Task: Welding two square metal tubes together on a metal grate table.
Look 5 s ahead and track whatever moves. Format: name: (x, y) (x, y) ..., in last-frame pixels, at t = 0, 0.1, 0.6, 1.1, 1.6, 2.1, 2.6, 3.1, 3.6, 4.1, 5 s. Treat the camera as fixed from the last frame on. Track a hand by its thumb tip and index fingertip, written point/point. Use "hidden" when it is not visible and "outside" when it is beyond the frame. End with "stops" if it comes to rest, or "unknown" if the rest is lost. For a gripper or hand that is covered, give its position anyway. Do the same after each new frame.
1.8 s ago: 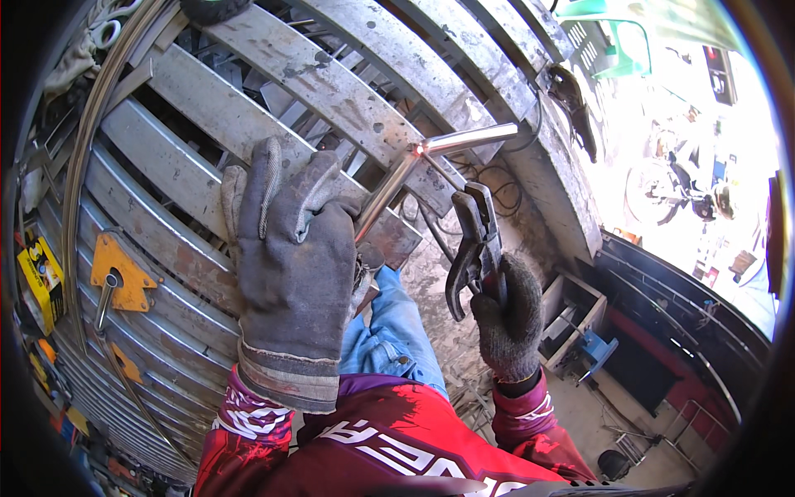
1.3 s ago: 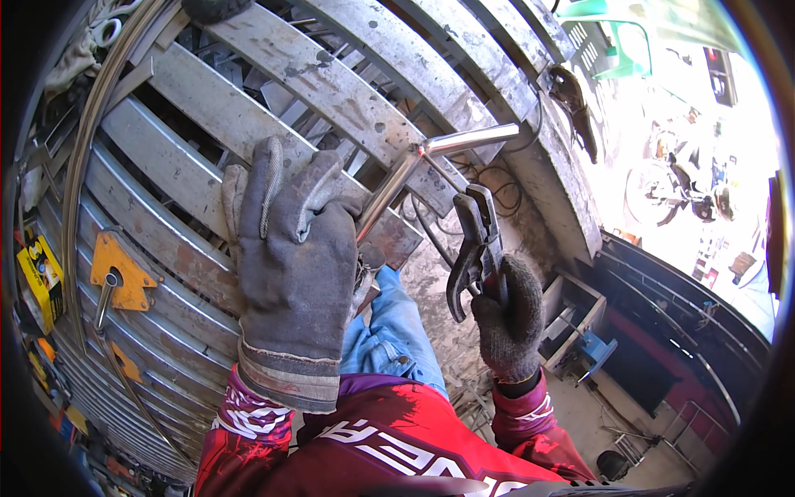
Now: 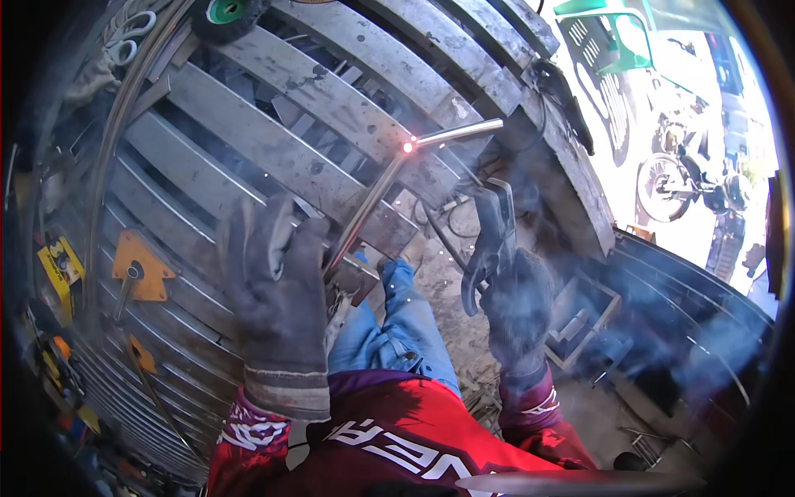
bent shiny steel tube with welded end piece: (353, 229) (353, 229) (353, 229) (302, 267) (334, 291) (345, 281) (344, 275) (345, 276) (331, 268) stops
black welding electrode holder with rod: (493, 239) (500, 238) (539, 259) (556, 266) (560, 257) (534, 248) (536, 257) (531, 263) (515, 256) (481, 242) (479, 242)
left hand: (319, 250)/(315, 236) (290, 279)/(281, 267) (276, 324)/(263, 313) (257, 315)/(251, 309) (294, 363)/(279, 338) (279, 361)/(262, 338) (277, 361)/(259, 340) (279, 362)/(259, 340) (279, 373)/(266, 347) (280, 372)/(269, 347) (288, 372)/(275, 342)
right hand: (482, 294)/(501, 255) (483, 301)/(502, 259) (525, 314)/(555, 276) (551, 309)/(578, 273) (552, 309)/(575, 264) (526, 303)/(546, 260) (525, 312)/(553, 266) (520, 317)/(544, 270) (509, 309)/(533, 267) (487, 293)/(506, 250) (488, 290)/(506, 248)

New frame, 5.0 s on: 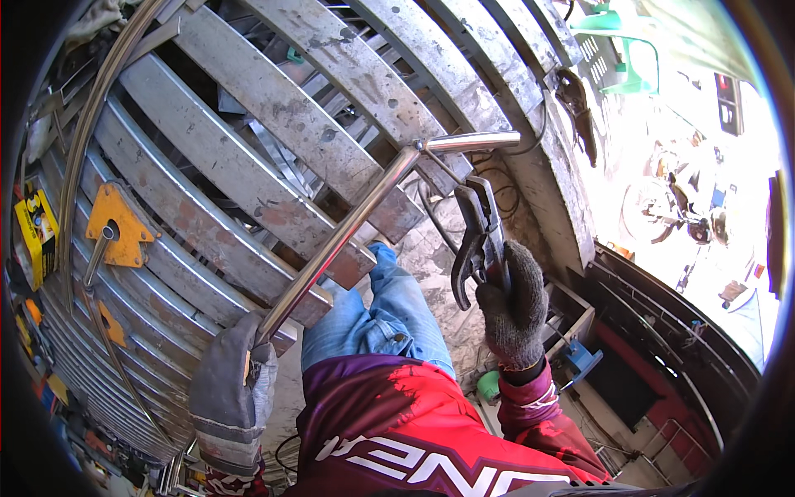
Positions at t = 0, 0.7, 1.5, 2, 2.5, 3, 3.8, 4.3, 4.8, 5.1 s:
bent shiny steel tube with welded end piece: (333, 244) (333, 244) (336, 241) (319, 265) (336, 242) (336, 243) (334, 241) stops
left hand: (267, 353)/(256, 319) (257, 347)/(253, 322) (274, 359)/(265, 331) (259, 351)/(255, 322) (269, 361)/(265, 336) (272, 358)/(261, 331) stops

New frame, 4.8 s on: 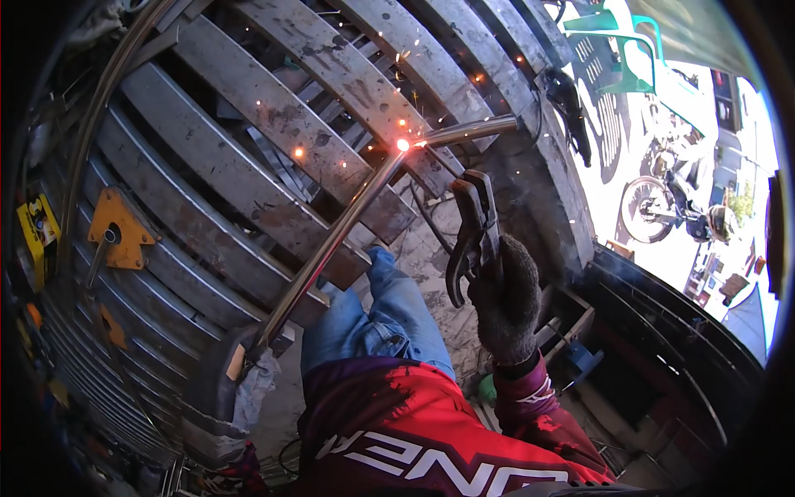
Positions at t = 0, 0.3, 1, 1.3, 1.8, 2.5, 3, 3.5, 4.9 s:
bent shiny steel tube with welded end piece: (329, 244) (326, 244) (321, 244) (313, 244) (304, 238) (286, 229) (294, 235) (272, 222) (260, 200)
black welding electrode holder with rod: (476, 231) (474, 232) (485, 234) (493, 237) (493, 250) (500, 268) (508, 268) (518, 271) (559, 291)
left hand: (260, 356)/(261, 335) (264, 354)/(257, 332) (264, 349)/(279, 346) (266, 350)/(273, 342) (263, 350)/(252, 324) (249, 341)/(229, 316) (244, 352)/(231, 327) (230, 327)/(215, 304) (237, 306)/(224, 284)
right hand: (474, 281)/(497, 240) (472, 283)/(495, 242) (477, 288)/(505, 248) (483, 290)/(511, 247) (482, 304)/(511, 267) (486, 318)/(519, 281) (497, 319)/(522, 281) (506, 322)/(530, 284) (548, 325)/(575, 293)

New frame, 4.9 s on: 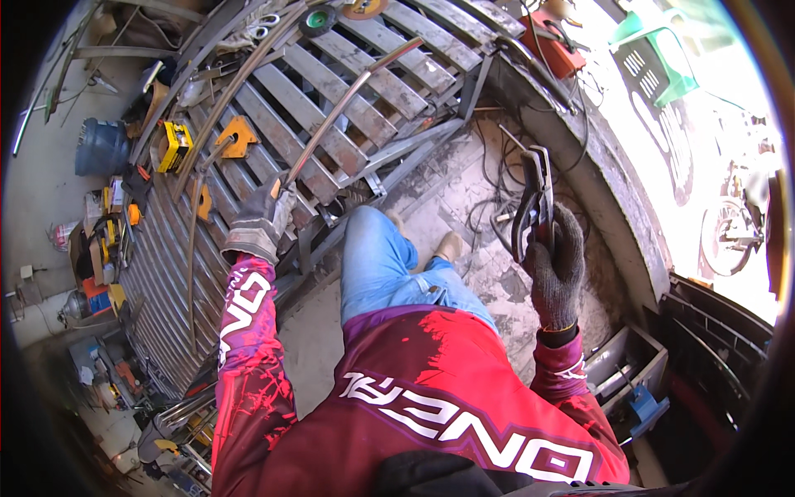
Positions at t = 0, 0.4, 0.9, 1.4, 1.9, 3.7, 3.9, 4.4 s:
bent shiny steel tube with welded end piece: (320, 132) (319, 133) (325, 139) (346, 169) (360, 159) (369, 165) stops
black welding electrode holder with rod: (535, 201) (530, 189) (507, 177) (471, 147) (467, 133) (453, 138) stops
left hand: (289, 188)/(289, 182) (291, 186)/(286, 175) (295, 196)/(292, 186) (304, 236)/(299, 216) (308, 224)/(307, 203) (312, 226)/(314, 210) stops
right hand: (535, 247)/(555, 205) (534, 235)/(549, 194) (518, 221)/(528, 181) (481, 188)/(485, 149) (474, 167)/(481, 135) (462, 170)/(471, 135) stops

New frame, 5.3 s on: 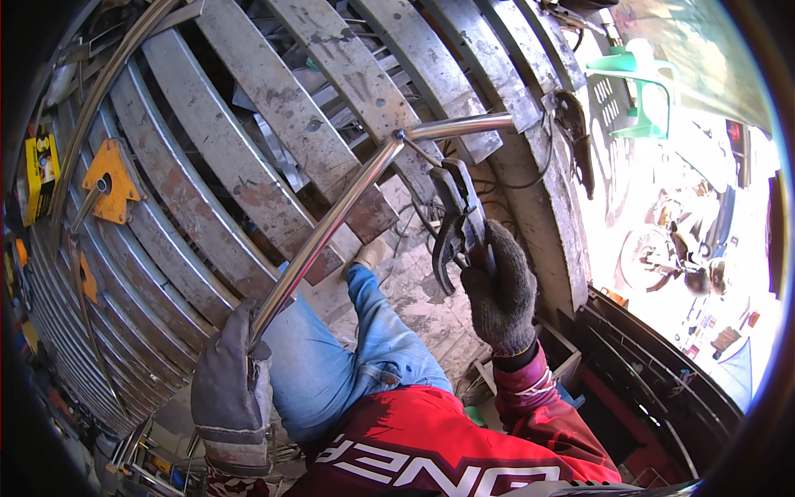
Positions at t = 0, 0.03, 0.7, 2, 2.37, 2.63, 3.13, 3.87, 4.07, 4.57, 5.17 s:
bent shiny steel tube with welded end piece: (322, 232) (322, 232) (321, 232) (320, 233) (318, 234) (316, 233) (306, 241) (275, 235) (280, 232) (262, 189) (257, 182)
black welding electrode holder with rod: (460, 220) (462, 220) (459, 220) (456, 217) (464, 214) (473, 214) (482, 232) (495, 254) (490, 257) (479, 271) (494, 309)
left hand: (252, 353)/(243, 312) (252, 353)/(243, 312) (253, 354)/(244, 312) (257, 356)/(238, 312) (260, 354)/(241, 311) (258, 353)/(238, 311) (259, 361)/(237, 320) (211, 335)/(196, 302) (211, 325)/(198, 289) (183, 271)/(182, 265) (197, 259)/(180, 235)
right hand: (467, 270)/(487, 228) (468, 270)/(489, 228) (468, 269)/(487, 227) (464, 271)/(484, 225) (472, 272)/(487, 223) (472, 278)/(496, 224) (480, 293)/(508, 241) (488, 310)/(519, 262) (484, 311)/(511, 263) (480, 320)/(510, 276) (488, 349)/(519, 308)

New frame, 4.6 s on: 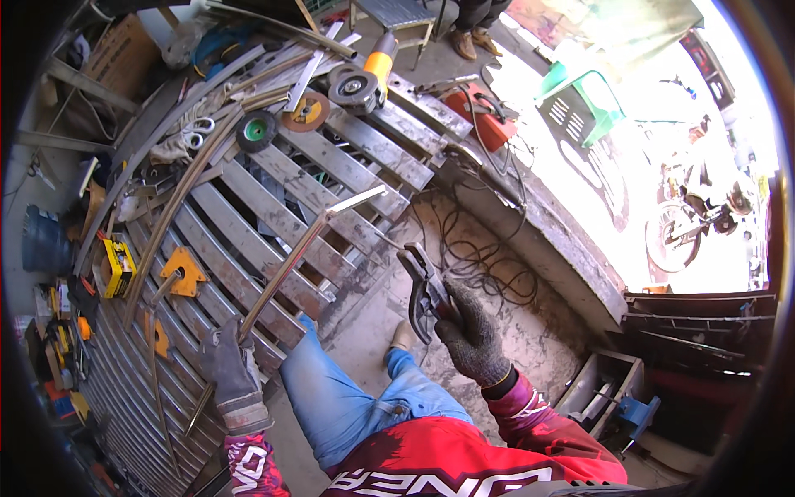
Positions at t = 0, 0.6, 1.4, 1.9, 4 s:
bent shiny steel tube with welded end piece: (283, 271) (279, 266) (277, 270) (283, 255) outside
black welding electrode holder with rod: (425, 288) (443, 311) (469, 325) (457, 330) hidden
left hand: (236, 327)/(236, 325) (246, 324)/(234, 303) (250, 318)/(232, 302) (252, 314)/(238, 297) outside
right hand: (440, 325)/(451, 286) (457, 348)/(468, 307) (471, 362)/(487, 326) (462, 367)/(477, 330) (466, 400)/(471, 383)

